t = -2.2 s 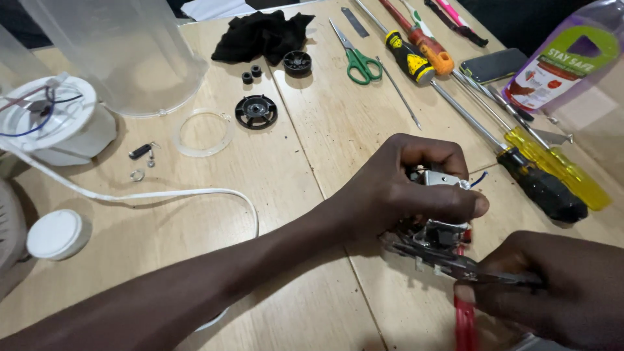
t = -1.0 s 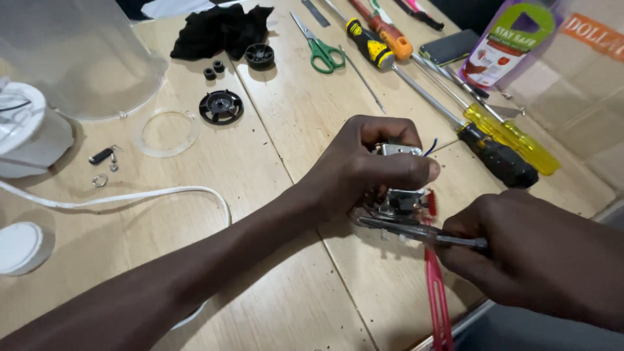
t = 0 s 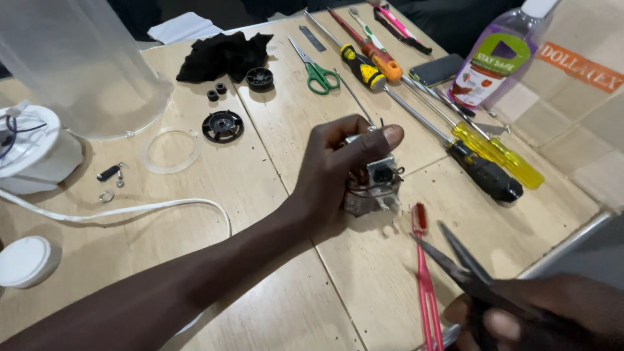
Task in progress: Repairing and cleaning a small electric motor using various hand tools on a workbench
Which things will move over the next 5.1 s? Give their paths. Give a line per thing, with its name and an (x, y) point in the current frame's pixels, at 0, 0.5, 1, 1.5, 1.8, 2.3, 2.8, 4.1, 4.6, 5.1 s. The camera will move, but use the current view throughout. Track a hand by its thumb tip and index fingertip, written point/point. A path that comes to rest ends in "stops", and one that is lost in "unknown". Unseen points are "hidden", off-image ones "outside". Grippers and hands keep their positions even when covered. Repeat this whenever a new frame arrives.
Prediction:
black needle-nose pliers: (464, 267) (452, 256) (455, 254) (448, 254) (452, 267) (471, 281) (461, 256) (467, 221) (461, 164) (462, 172)
left hand: (399, 131)/(365, 160) (406, 140)/(368, 159) (406, 139)/(368, 158) (401, 142)/(370, 158) (413, 158)/(377, 164) (400, 144)/(368, 163) (408, 153)/(374, 162) (391, 128)/(361, 158) (380, 111)/(358, 146) (396, 136)/(366, 160)

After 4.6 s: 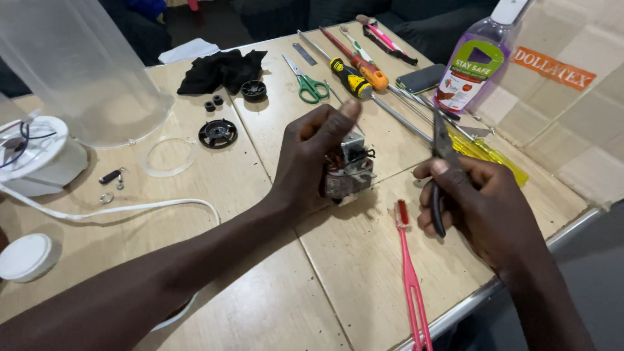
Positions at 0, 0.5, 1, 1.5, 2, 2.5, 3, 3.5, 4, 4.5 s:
small electric motor: (348, 168) (359, 177) (347, 174) (334, 177) (336, 166) (342, 170) (353, 173) (351, 178) (353, 173) (355, 166)
black needle-nose pliers: (443, 161) (443, 168) (440, 167) (440, 168) (424, 180) (425, 180) (434, 174) (431, 186) (427, 192) (426, 182)
left hand: (355, 106)/(338, 141) (369, 128)/(346, 154) (324, 120)/(323, 156) (318, 129)/(317, 155) (363, 183)/(329, 151) (366, 187)/(333, 153) (379, 190)/(340, 154) (372, 206)/(345, 151) (367, 205)/(346, 150) (372, 199)/(355, 149)
right hand: (433, 162)/(417, 178) (432, 167)/(421, 185) (429, 167)/(419, 184) (429, 166)/(418, 184) (423, 171)/(416, 164) (438, 182)/(421, 162) (443, 177)/(422, 156) (434, 184)/(426, 164) (451, 173)/(442, 169) (375, 162)/(370, 151)

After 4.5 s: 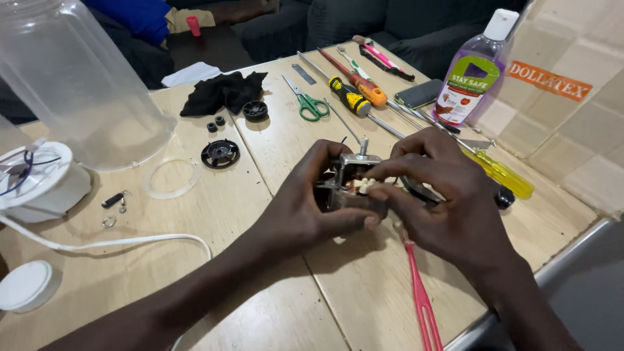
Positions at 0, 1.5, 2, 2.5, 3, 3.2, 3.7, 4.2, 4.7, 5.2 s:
small electric motor: (357, 185) (366, 190) (370, 198) (368, 197) (357, 185) (353, 187) (352, 188) (352, 187) (353, 184) (352, 190)
pink-red slotted cleaning brush: (420, 291) (420, 291) (420, 291) (420, 291) (402, 293) (397, 295) stops
white and green toothbrush: (354, 64) (354, 64) (354, 64) (354, 64) (354, 64) (354, 64) (354, 64) (354, 64) (360, 56) (496, 214)
left hand: (376, 218)/(356, 167) (378, 217)/(368, 172) (349, 161)/(355, 186) (341, 158)/(361, 180) (365, 191)/(353, 164) (358, 183)/(349, 161) (355, 181)/(345, 171) (353, 183)/(344, 170) (356, 179)/(351, 168) (362, 185)/(338, 171)
right hand: (377, 180)/(372, 169) (416, 166)/(382, 142) (458, 168)/(434, 178) (470, 284)/(447, 271) (412, 338)/(395, 313) outside/(412, 330) (441, 280)/(428, 255) (373, 56)/(376, 62) (365, 72)/(371, 67) (530, 210)/(526, 206)

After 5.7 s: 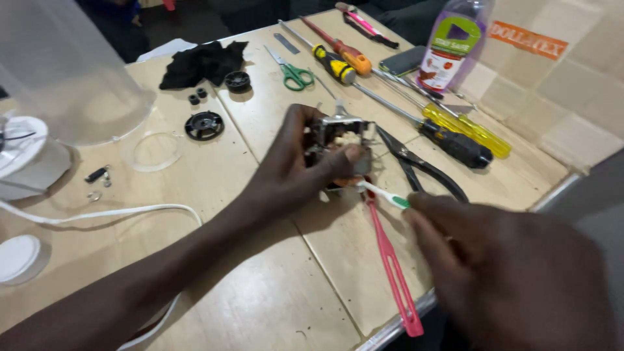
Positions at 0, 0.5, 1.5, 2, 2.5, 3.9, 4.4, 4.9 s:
small electric motor: (341, 151) (353, 154) (342, 140) (345, 139) (344, 137) (342, 135) (341, 138) (340, 140)
white and green toothbrush: (400, 202) (383, 195) (461, 257) (452, 276) (433, 256) (387, 214) (380, 226) (372, 213)
left hand: (354, 149)/(330, 139) (368, 163)/(339, 147) (352, 140)/(330, 130) (342, 146)/(341, 116) (356, 154)/(328, 120) (351, 177)/(327, 143) (359, 159)/(329, 133) (357, 155)/(329, 132)
right hand: (426, 221)/(409, 198) (391, 219)/(414, 235) (499, 294)/(479, 259) (478, 302)/(465, 272) (466, 286)/(447, 257) (381, 283)/(350, 234) (384, 252)/(374, 225) (375, 217)/(384, 215)

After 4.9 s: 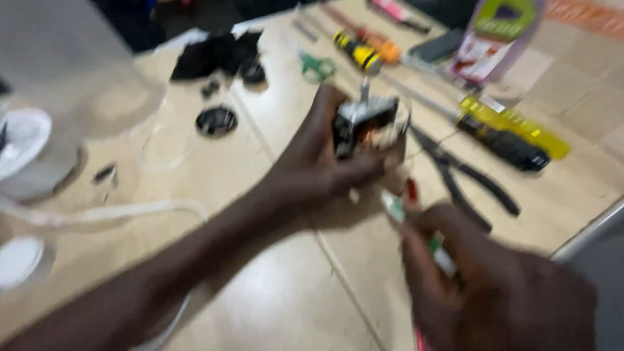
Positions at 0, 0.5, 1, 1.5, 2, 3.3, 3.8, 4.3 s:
small electric motor: (370, 134) (377, 136) (376, 135) (377, 137) (375, 135) (377, 134) (387, 135) (381, 134)
white and green toothbrush: (405, 219) (408, 220) (405, 205) (399, 214) (409, 211) (411, 212) (422, 220) (429, 221)
left hand: (390, 152)/(356, 124) (399, 159)/(366, 124) (401, 160)/(360, 125) (400, 167)/(363, 130) (399, 162)/(357, 129) (401, 158)/(360, 129) (412, 158)/(378, 125) (404, 156)/(367, 125)
right hand: (407, 225)/(418, 222) (403, 235)/(416, 237) (403, 214)/(415, 208) (412, 246)/(435, 261) (416, 234)/(426, 222) (424, 226)/(429, 220) (438, 213)/(452, 256) (432, 235)/(419, 223)

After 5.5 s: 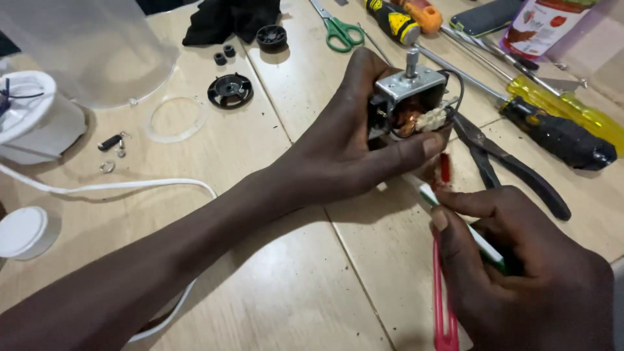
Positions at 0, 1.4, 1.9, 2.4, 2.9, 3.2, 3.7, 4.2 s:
small electric motor: (411, 112) (396, 90) (412, 103) (424, 112) (437, 116) (428, 113) (421, 111) (427, 117)
white and green toothbrush: (449, 214) (454, 202) (468, 215) (453, 225) (489, 228) (485, 269) (541, 265) (466, 199)
left hand: (436, 141)/(394, 97) (423, 117)/(381, 84) (441, 130)/(401, 98) (455, 145)/(417, 92) (467, 146)/(422, 105) (461, 144)/(417, 99) (448, 120)/(420, 104) (445, 150)/(412, 102)
right hand: (447, 210)/(439, 202) (483, 252)/(447, 217) (489, 226)/(464, 211) (499, 249)/(471, 222) (529, 228)/(480, 235) (556, 282)/(521, 289) (572, 291)/(547, 263) (471, 222)/(477, 225)

